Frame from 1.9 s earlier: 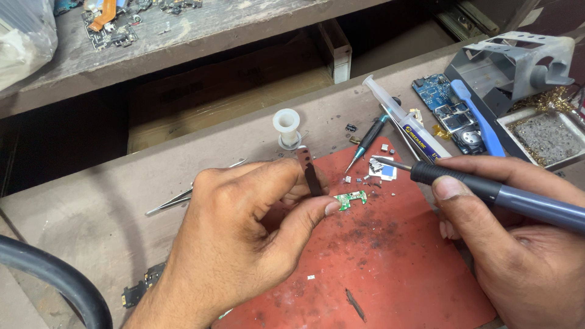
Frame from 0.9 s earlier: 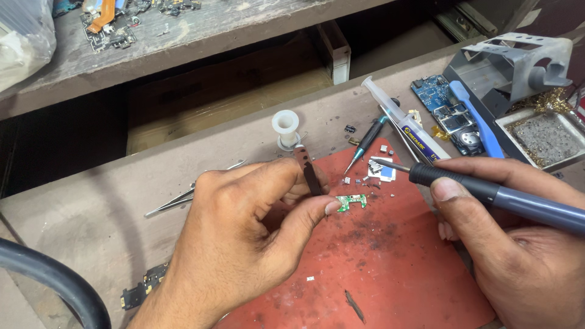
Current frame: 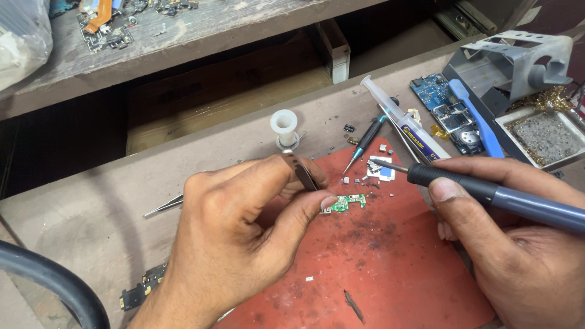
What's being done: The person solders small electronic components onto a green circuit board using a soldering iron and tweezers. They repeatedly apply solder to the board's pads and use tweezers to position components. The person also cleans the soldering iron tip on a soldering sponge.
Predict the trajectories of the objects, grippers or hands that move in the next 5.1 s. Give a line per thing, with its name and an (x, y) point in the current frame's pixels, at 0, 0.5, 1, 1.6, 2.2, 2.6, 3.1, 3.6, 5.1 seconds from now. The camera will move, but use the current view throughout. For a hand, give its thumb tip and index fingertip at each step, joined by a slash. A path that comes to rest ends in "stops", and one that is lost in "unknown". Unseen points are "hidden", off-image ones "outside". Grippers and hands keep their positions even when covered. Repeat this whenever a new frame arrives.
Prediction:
blue-grey soldering iron: (497, 195) (493, 198) (458, 222) (453, 232) stops
right hand: (438, 184)/(437, 169) (435, 190)/(434, 173) (394, 226)/(394, 200) (390, 232)/(386, 204) (389, 235)/(384, 207) (388, 229)/(384, 202) (390, 230)/(386, 203) stops

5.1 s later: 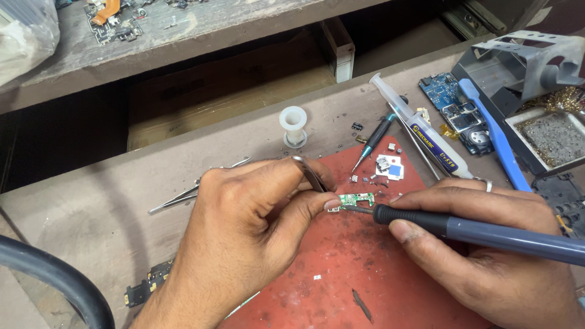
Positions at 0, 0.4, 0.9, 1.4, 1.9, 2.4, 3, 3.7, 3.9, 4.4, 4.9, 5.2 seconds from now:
black tweezers: (311, 175) (310, 177) (307, 168) (305, 166) (304, 165) (304, 164) stops
left hand: (326, 199)/(324, 186) (327, 199)/(324, 187) (321, 194)/(319, 184) (321, 190)/(322, 182) (320, 189)/(320, 181) stops

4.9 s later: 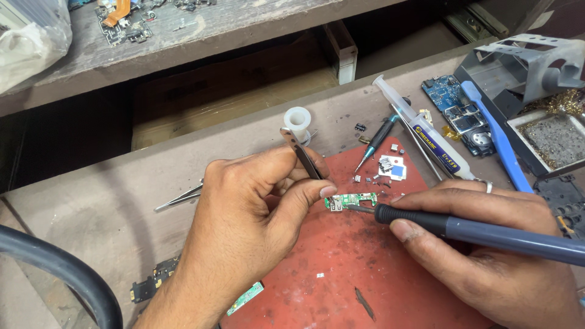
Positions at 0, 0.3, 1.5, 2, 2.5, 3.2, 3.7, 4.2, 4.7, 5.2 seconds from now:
blue-grey soldering iron: (467, 230) (476, 226) outside outside outside outside outside outside outside outside
black tweezers: (305, 159) (306, 160) (561, 21) (558, 26) (558, 15) (565, 14) (567, 17) stops
left hand: (322, 185)/(319, 184) (321, 185)/(318, 184) (537, 46)/(536, 29) (537, 54)/(517, 40) (532, 47)/(524, 26) (521, 46)/(524, 33) (535, 48)/(531, 32) (537, 50)/(528, 37) (536, 53)/(527, 37) (537, 55)/(525, 40)
right hand: (402, 229)/(399, 204) (409, 224)/(405, 197) outside outside outside outside outside outside outside outside

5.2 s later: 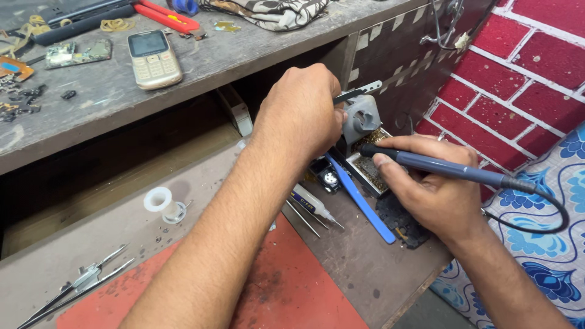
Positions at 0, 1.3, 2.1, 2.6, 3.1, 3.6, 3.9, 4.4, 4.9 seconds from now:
blue-grey soldering iron: (428, 164) (434, 159) (438, 167) (432, 161) (439, 158) (501, 159) (519, 171) (486, 163) (435, 156)
right hand: (379, 157)/(379, 139) (386, 150)/(386, 134) (390, 150)/(391, 142) (387, 147)/(389, 136) (390, 151)/(389, 139) (484, 150)/(459, 147) (503, 158)/(469, 156) (445, 156)/(438, 154) (386, 149)/(384, 142)

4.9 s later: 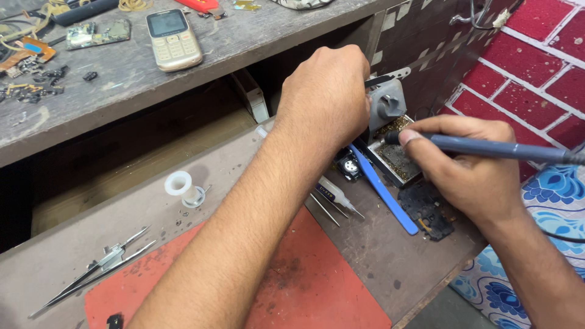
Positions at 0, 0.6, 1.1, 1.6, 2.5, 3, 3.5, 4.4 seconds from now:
blue-grey soldering iron: (462, 145) (463, 147) (460, 150) (518, 155) (370, 176) (363, 183) (369, 182) (369, 185)
black tweezers: (380, 80) (380, 81) (379, 81) (377, 86) (168, 180) (175, 193) (187, 212) (188, 210)
white solder wire spool: (184, 188) (184, 188) (184, 188) (184, 188) (187, 201) (197, 199) (219, 215) (218, 215)
left hand: (360, 101)/(355, 88) (362, 102)/(355, 88) (362, 101)/(357, 89) (363, 103)/(354, 95) (191, 217)/(175, 179) (195, 210)/(190, 191) (213, 223)/(218, 200) (214, 223)/(219, 202)
right hand: (408, 137)/(406, 130) (411, 136)/(408, 132) (407, 137)/(407, 128) (492, 139)/(469, 134) (347, 178)/(334, 172) (338, 181)/(329, 184) (346, 180)/(342, 184) (344, 183)/(339, 188)

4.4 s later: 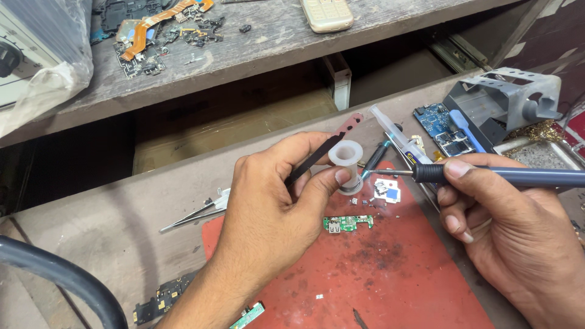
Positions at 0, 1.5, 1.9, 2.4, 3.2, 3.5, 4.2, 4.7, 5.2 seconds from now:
blue-grey soldering iron: (494, 175) (492, 178) (481, 199) (464, 213) (453, 239) (448, 265) (443, 276) (436, 285) (441, 279)
black tweezers: (318, 154) (309, 93) (302, 177) (308, 185) (310, 189) stops
white solder wire spool: (346, 164) (309, 151) stops
left hand: (341, 171)/(348, 153) (301, 142)/(317, 120) (321, 203)/(317, 194) (319, 209)/(322, 198) (320, 210)/(323, 202) stops
right hand: (461, 168)/(452, 173) (462, 174)/(447, 169) (434, 200)/(418, 184) (410, 215)/(410, 203) (393, 234)/(392, 217) (387, 250)/(387, 222) (384, 256)/(390, 235) (384, 259)/(390, 235) (386, 252)/(393, 232)

